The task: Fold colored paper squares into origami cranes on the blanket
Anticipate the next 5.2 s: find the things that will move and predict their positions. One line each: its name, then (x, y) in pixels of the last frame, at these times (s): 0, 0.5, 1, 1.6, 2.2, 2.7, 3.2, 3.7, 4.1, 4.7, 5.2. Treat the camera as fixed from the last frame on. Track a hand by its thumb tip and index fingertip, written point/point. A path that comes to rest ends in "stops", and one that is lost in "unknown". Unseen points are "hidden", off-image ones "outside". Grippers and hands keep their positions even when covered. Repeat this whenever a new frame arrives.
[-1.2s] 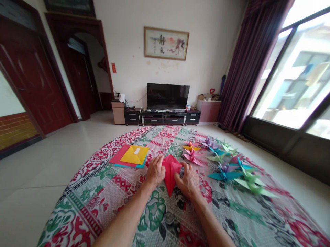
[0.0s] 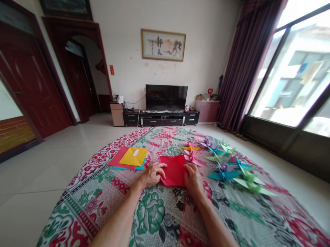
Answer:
red origami paper: (173, 170) (172, 168) (169, 162) (169, 165) (169, 166) (170, 164) (170, 164) (170, 164) (171, 164) (170, 166) (171, 167)
left hand: (157, 175)/(165, 179) (162, 169)/(166, 164) (159, 168)/(162, 158) (152, 169)/(162, 161) (154, 171)/(162, 172) (158, 166)/(162, 159) (158, 164)/(159, 156) (159, 164)/(162, 162) (163, 165)/(164, 162) (153, 169)/(159, 170) (153, 168)/(158, 170)
right hand: (188, 172)/(182, 165) (183, 175)/(182, 160) (168, 181)/(165, 172) (180, 178)/(176, 181) (177, 179)/(174, 176) (175, 179)/(173, 180) (175, 174)/(174, 180) (174, 175)/(176, 181) (174, 178)/(174, 182) (181, 179)/(176, 183) (186, 179)/(180, 184)

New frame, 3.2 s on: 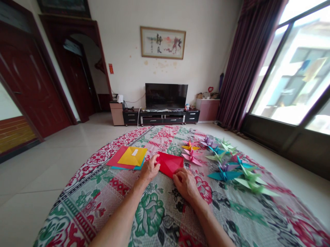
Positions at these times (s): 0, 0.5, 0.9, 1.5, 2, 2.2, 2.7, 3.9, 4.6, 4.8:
left hand: (158, 164)/(159, 155) (159, 164)/(162, 162) (162, 165)/(164, 161) (152, 169)/(159, 170) (153, 168)/(158, 170) (153, 167)/(159, 168) (158, 162)/(160, 156) (164, 164)/(166, 162) (166, 169)/(167, 163) (166, 169)/(165, 163)
right hand: (175, 174)/(174, 180) (174, 175)/(176, 181) (174, 178)/(174, 182) (181, 179)/(176, 183) (186, 179)/(180, 184) (183, 180)/(177, 181) (175, 176)/(175, 180) (165, 182)/(164, 171) (173, 175)/(169, 175) (176, 176)/(170, 174)

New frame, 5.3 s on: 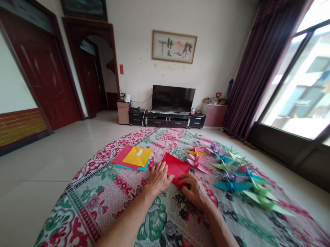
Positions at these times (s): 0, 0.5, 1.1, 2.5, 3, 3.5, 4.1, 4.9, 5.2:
right hand: (184, 186)/(178, 187) (183, 189)/(180, 182) (181, 184)/(177, 181) (182, 190)/(172, 186) stops

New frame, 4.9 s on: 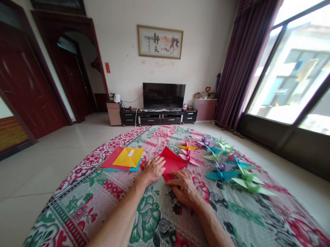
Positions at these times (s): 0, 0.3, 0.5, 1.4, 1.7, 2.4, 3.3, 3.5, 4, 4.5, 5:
right hand: (175, 187)/(164, 183) (175, 186)/(164, 183) (175, 187)/(164, 184) (175, 186)/(164, 183) (175, 186)/(165, 183) (175, 187)/(164, 182) (176, 186)/(163, 176) (175, 186)/(163, 176) (174, 187)/(163, 180) (174, 187)/(162, 182) (174, 188)/(163, 184)

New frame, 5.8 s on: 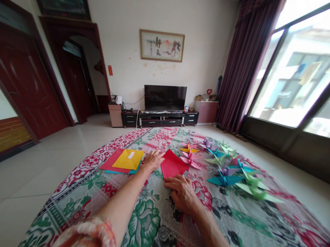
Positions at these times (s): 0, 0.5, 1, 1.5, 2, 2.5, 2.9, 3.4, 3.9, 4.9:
red origami paper: (173, 165) (172, 165) (173, 164) (173, 165) (172, 165) (171, 167) (168, 171) (168, 174) (171, 172) (171, 172)
left hand: (163, 159)/(165, 154) (158, 153)/(159, 147) (165, 176)/(167, 171) (162, 167)/(165, 165) (162, 173)/(165, 169) (160, 174)/(165, 170) (156, 173)/(164, 172) (156, 174)/(163, 174) (160, 175)/(162, 177) (163, 176)/(167, 172)
right hand: (175, 192)/(164, 189) (176, 192)/(164, 189) (175, 192)/(164, 188) (175, 191)/(163, 185) (174, 186)/(164, 181) (186, 176)/(179, 173) (180, 183)/(175, 183) (172, 190)/(167, 191) (175, 183)/(172, 183) (181, 175)/(180, 167)

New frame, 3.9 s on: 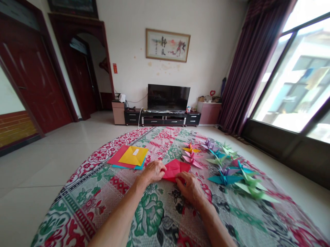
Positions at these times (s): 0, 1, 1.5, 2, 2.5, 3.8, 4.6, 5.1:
left hand: (164, 172)/(166, 174) (166, 172)/(170, 169) (165, 172)/(169, 171) (169, 172)/(175, 169) (169, 170)/(174, 168) (155, 177)/(162, 172) (154, 178)/(158, 177) (152, 180)/(156, 178)
right hand: (178, 179)/(175, 179) (183, 173)/(182, 165) stops

